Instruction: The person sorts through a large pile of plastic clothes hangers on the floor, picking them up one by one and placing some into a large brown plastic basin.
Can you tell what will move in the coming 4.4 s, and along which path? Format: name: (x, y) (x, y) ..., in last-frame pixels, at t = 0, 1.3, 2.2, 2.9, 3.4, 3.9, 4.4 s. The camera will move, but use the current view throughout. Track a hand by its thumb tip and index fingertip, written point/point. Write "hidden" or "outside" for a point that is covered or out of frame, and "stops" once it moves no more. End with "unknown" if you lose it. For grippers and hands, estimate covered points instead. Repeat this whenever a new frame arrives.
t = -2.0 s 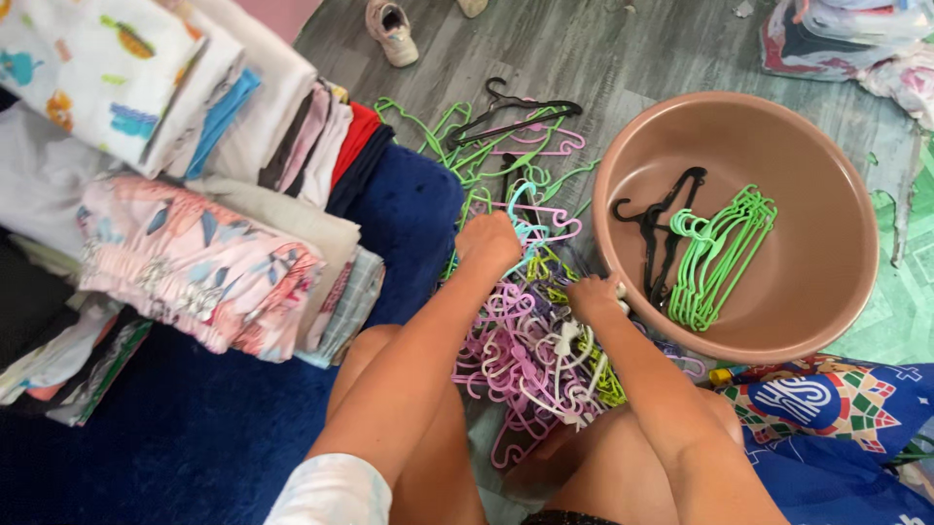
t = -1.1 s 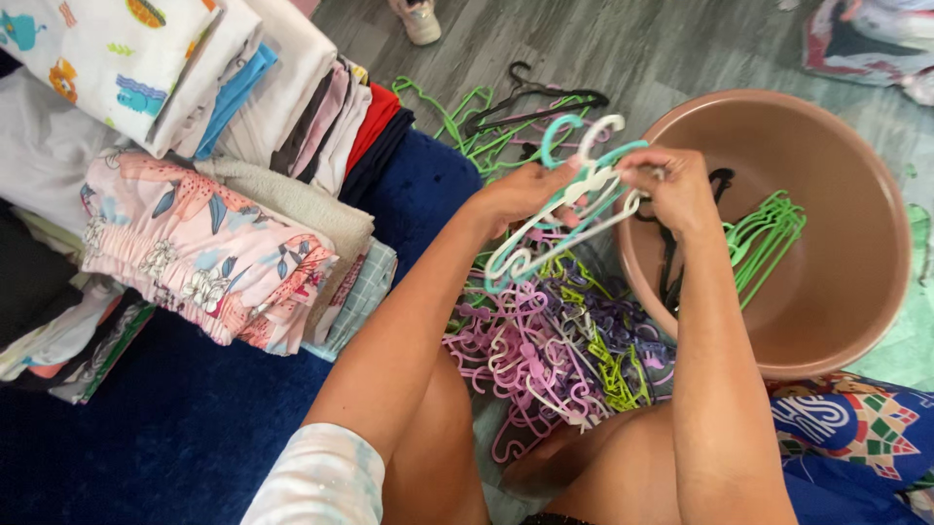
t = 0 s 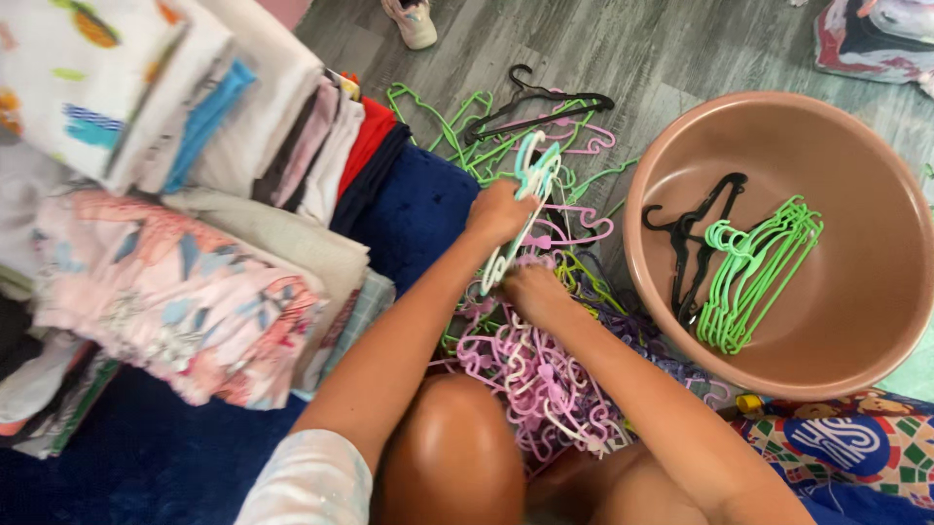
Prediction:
teal plastic hanger: (525, 201) (518, 248) (484, 233) (484, 230) (482, 223) (434, 174) (476, 200)
white plastic hanger: (522, 211) (518, 256) (490, 233) (496, 217) (491, 208) (430, 150) (461, 190)
pink plastic hanger: (547, 244) (530, 268) (498, 218) (479, 205) (464, 203) (430, 164) (483, 231)
pink plastic hanger with bow: hidden hidden hidden hidden hidden (464, 303) (531, 296)
left hand: (535, 200)/(518, 196) (501, 290)/(502, 260) (490, 268)/(493, 259) (488, 265)/(488, 256) (490, 276)/(492, 263) (483, 222)/(473, 204) (517, 226)/(492, 233)
right hand: (503, 297)/(505, 294) (557, 257)/(547, 258) (485, 303)/(484, 268) (513, 277)/(513, 264) (508, 273)/(514, 263) (499, 295)/(487, 282) (568, 298)/(550, 252)

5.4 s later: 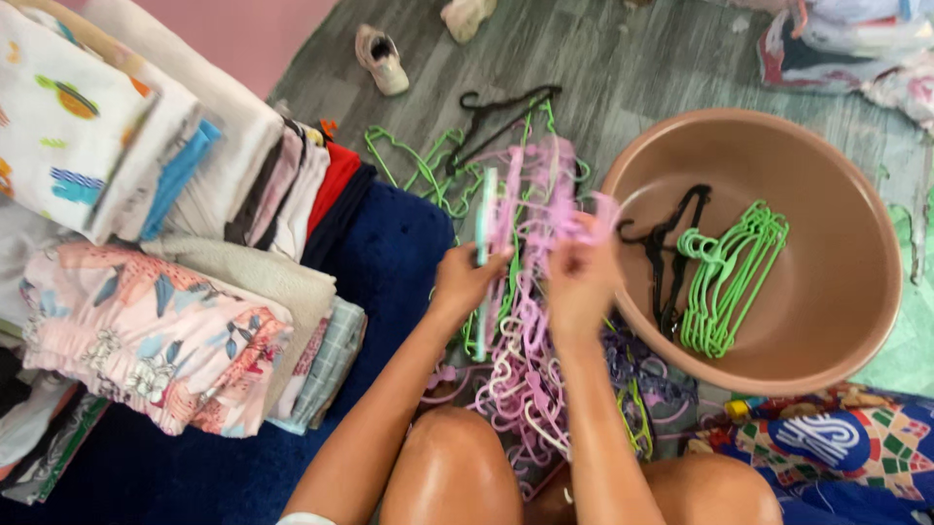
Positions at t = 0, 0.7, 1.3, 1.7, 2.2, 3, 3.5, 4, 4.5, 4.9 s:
teal plastic hanger: (485, 255) (488, 278) (435, 237) (439, 241) (474, 248) (463, 234) (465, 244) (465, 239) (453, 234) (463, 238)
white plastic hanger: (490, 255) (488, 306) hidden hidden hidden hidden hidden hidden hidden hidden
pink plastic hanger: (504, 241) (506, 271) (447, 237) (451, 245) (483, 255) (474, 241) (475, 252) (476, 249) (465, 244) (474, 251)
pink plastic hanger with bow: (559, 233) (524, 257) (453, 230) (456, 240) (488, 251) (486, 241) (485, 249) (486, 249) (476, 244) (484, 247)
pink plastic hanger: hidden hidden (542, 229) (542, 229) (548, 229) (552, 240) (552, 246) (558, 249) (553, 241) (532, 250)
left hand: (510, 253)/(502, 261) (530, 288)/(524, 294) (452, 237)/(452, 256) (458, 251)/(455, 265) (488, 258)/(486, 269) (481, 238)/(477, 269) (481, 245)/(477, 273) (482, 247)/(481, 266) (473, 244)/(475, 264) (481, 249)/(481, 265)
right hand: (560, 248)/(573, 219) (561, 247)/(550, 237) (467, 297)/(497, 272) (482, 284)/(470, 284) (540, 242)/(539, 235) (523, 284)/(520, 283) (527, 273)/(552, 245) (532, 298)/(532, 285) (534, 254)/(547, 250) (513, 269)/(523, 279)

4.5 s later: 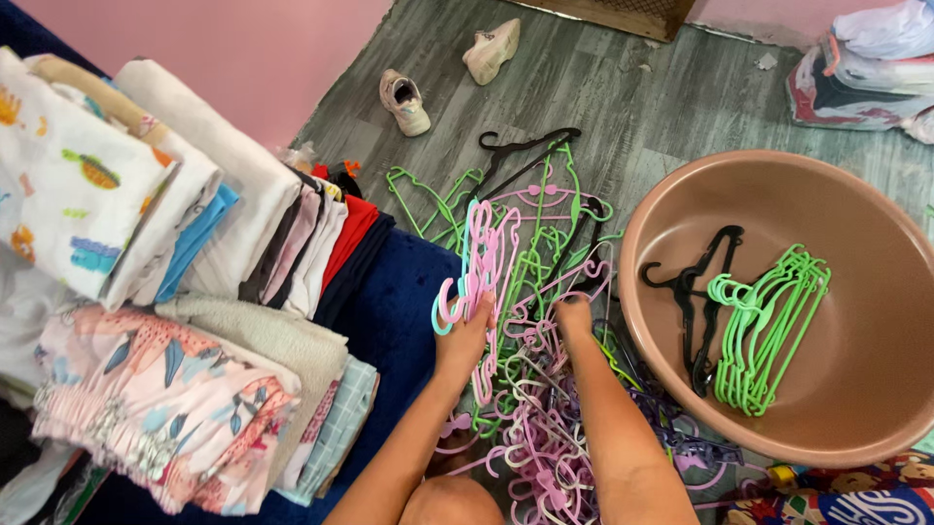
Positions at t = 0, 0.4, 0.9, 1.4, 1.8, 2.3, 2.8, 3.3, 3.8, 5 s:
teal plastic hanger: (470, 284) (480, 286) (485, 264) (516, 254) (529, 258) (595, 290) (526, 257) (484, 256) (503, 253) (697, 279)
pink plastic hanger: (482, 295) (491, 301) (496, 272) (527, 254) (542, 249) (592, 263) (550, 270) (501, 254) (515, 252) (710, 290)
pink plastic hanger with bow: (493, 295) (501, 296) (507, 264) (538, 245) (556, 244) (586, 270) (560, 270) (509, 253) (520, 251) (717, 297)
pink plastic hanger: (572, 284) (550, 293) (551, 268) (577, 263) (650, 261) (653, 265) (576, 273) (516, 265) (523, 262) (758, 301)
green plastic hanger: hidden hidden hidden (582, 382) (582, 382) (570, 465) outside (526, 511) (648, 447) (842, 300)
left hand: (490, 296)/(492, 315) (499, 299)/(498, 315) (501, 291)/(499, 299) (542, 264)/(534, 274) (554, 298)/(546, 300) (614, 377)/(584, 312) (551, 286)/(545, 296) (519, 263)/(523, 281) (535, 280)/(526, 286) (736, 297)/(720, 267)
right hand: (552, 295)/(566, 289) (530, 309)/(540, 319) (537, 287)/(540, 288) (572, 282)/(572, 278) (637, 259)/(652, 262) (624, 271)/(624, 278) (620, 284)/(614, 281) (527, 412)/(516, 394) (670, 422)/(657, 389) (787, 339)/(788, 330)

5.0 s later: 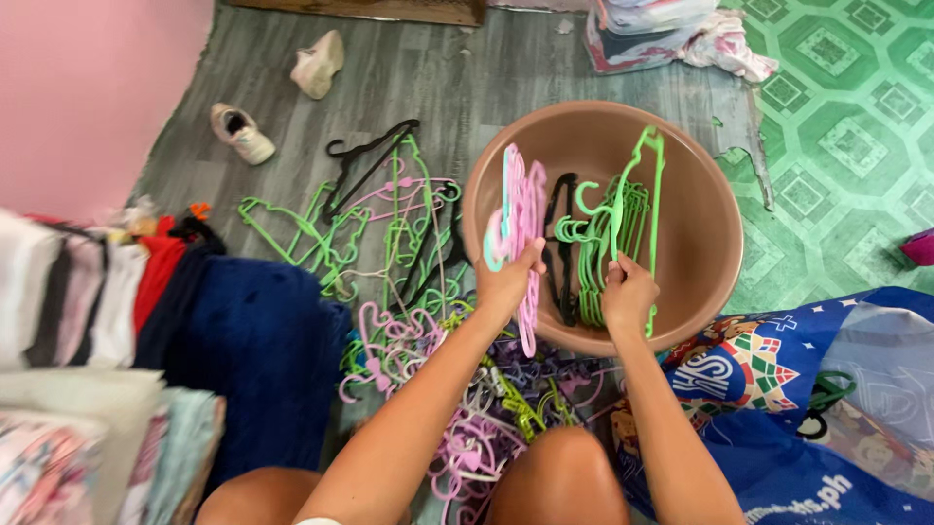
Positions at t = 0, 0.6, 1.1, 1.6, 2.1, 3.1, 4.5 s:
teal plastic hanger: (505, 233) (511, 259) (478, 266) (399, 347) (374, 287) (329, 301) (384, 306)
pink plastic hanger: (518, 241) (523, 257) (487, 271) (395, 366) (365, 300) (332, 310) (339, 314)
pink plastic hanger with bow: (525, 245) (527, 261) (494, 268) (419, 345) (391, 284) (356, 293) (351, 294)
pink plastic hanger: (533, 241) (539, 246) (510, 261) (401, 348) (364, 281) (340, 292) (311, 297)
green plastic hanger: (630, 219) (613, 242) (612, 251) stops
left hand: (539, 240)/(522, 218) (527, 265)/(524, 268) (484, 292)/(480, 295) (399, 369)/(406, 351) (379, 296)/(395, 320) (382, 314)/(396, 310) (369, 274)/(356, 282)
right hand: (614, 264)/(616, 256) (592, 267)/(603, 257) (561, 219)/(498, 223) (429, 291)/(423, 242) (423, 305)/(406, 295) (392, 341)/(384, 307) (382, 364)/(386, 324)

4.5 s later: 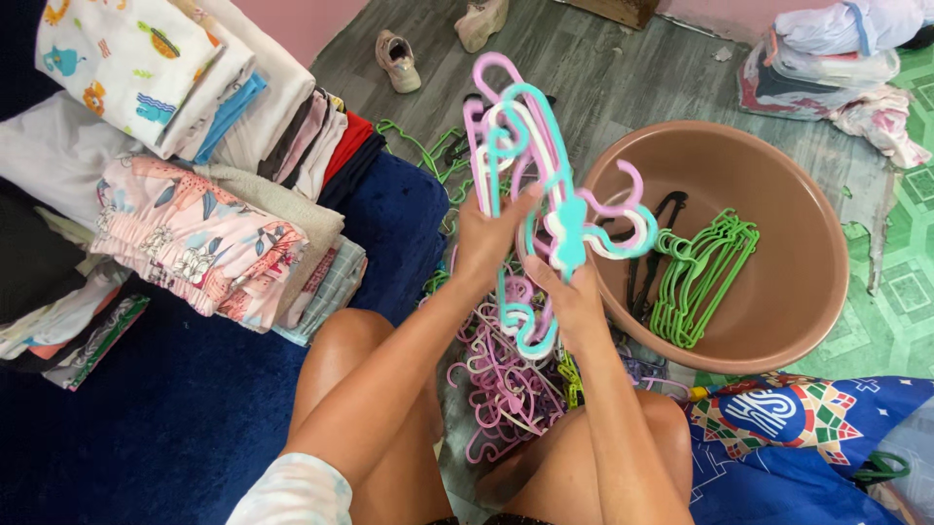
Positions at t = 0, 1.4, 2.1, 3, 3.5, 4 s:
teal plastic hanger: (540, 219) (627, 240) (604, 254) (612, 274) stops
pink plastic hanger: (522, 204) (630, 243) (604, 251) (613, 265) stops
pink plastic hanger with bow: (517, 201) (628, 248) (604, 254) (612, 269) hidden hidden
pink plastic hanger: (514, 182) (636, 240) (610, 248) (618, 263) stops
dark purple plastic hanger: hidden hidden hidden (571, 314) (622, 314) hidden
left hand: (539, 189)/(515, 197) (607, 276)/(609, 266) (490, 292)/(489, 287) (519, 277)/(516, 269) (542, 294)/(533, 274) (540, 311)/(536, 303)
right hand: (535, 256)/(538, 233) (639, 256)/(647, 248) (602, 274)/(610, 266) (537, 292)/(541, 290) (641, 282)/(627, 269) (533, 303)/(531, 297)

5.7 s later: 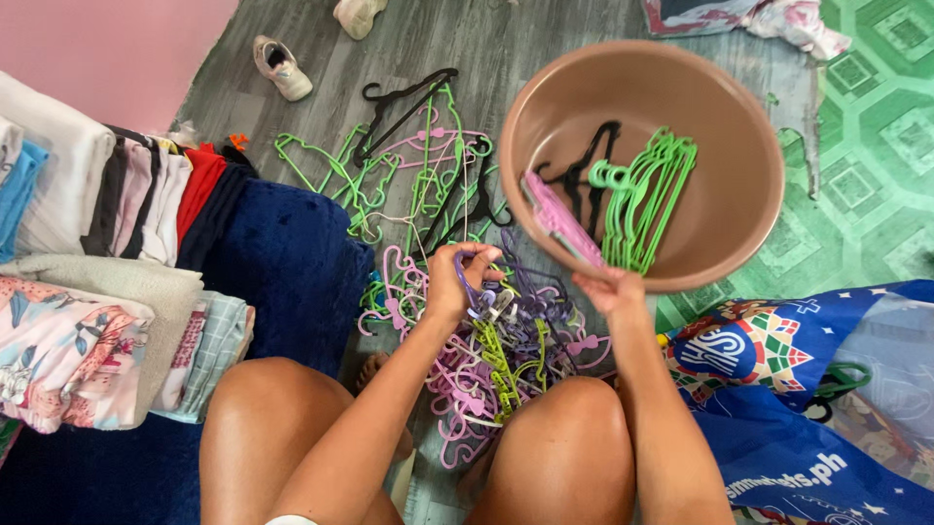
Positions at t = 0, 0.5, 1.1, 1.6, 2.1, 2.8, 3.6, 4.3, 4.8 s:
brown plastic basin: (642, 166) (657, 143) stops
dark purple plastic hanger: (485, 295) (461, 279) (475, 254) (459, 220) (405, 199) (475, 252) (495, 242) (504, 282) (495, 233)
lime green clip hanger: (499, 365) (499, 365) (499, 365) (508, 348) (536, 278) (431, 290) (488, 254) (507, 282) (484, 268)
tangle of purple clip hangers: (543, 324) (543, 324) (543, 324) (543, 324) (543, 324) (543, 324) (529, 348) (545, 300) (576, 282)
left hand: (494, 252)/(495, 255) (465, 246)/(473, 243) (449, 279)/(453, 277) (430, 253)/(424, 248) (382, 222)/(379, 217) (443, 239)/(459, 274) (471, 289)/(458, 274) (498, 306)/(493, 296) (484, 289)/(482, 288)
right hand: (610, 273)/(596, 271) (533, 263)/(522, 257) (496, 236)/(498, 225) (534, 345)/(534, 342) (552, 267)/(555, 261) (495, 256)/(491, 243) (542, 342)/(535, 334) (515, 356)/(497, 336) (586, 296)/(612, 284)

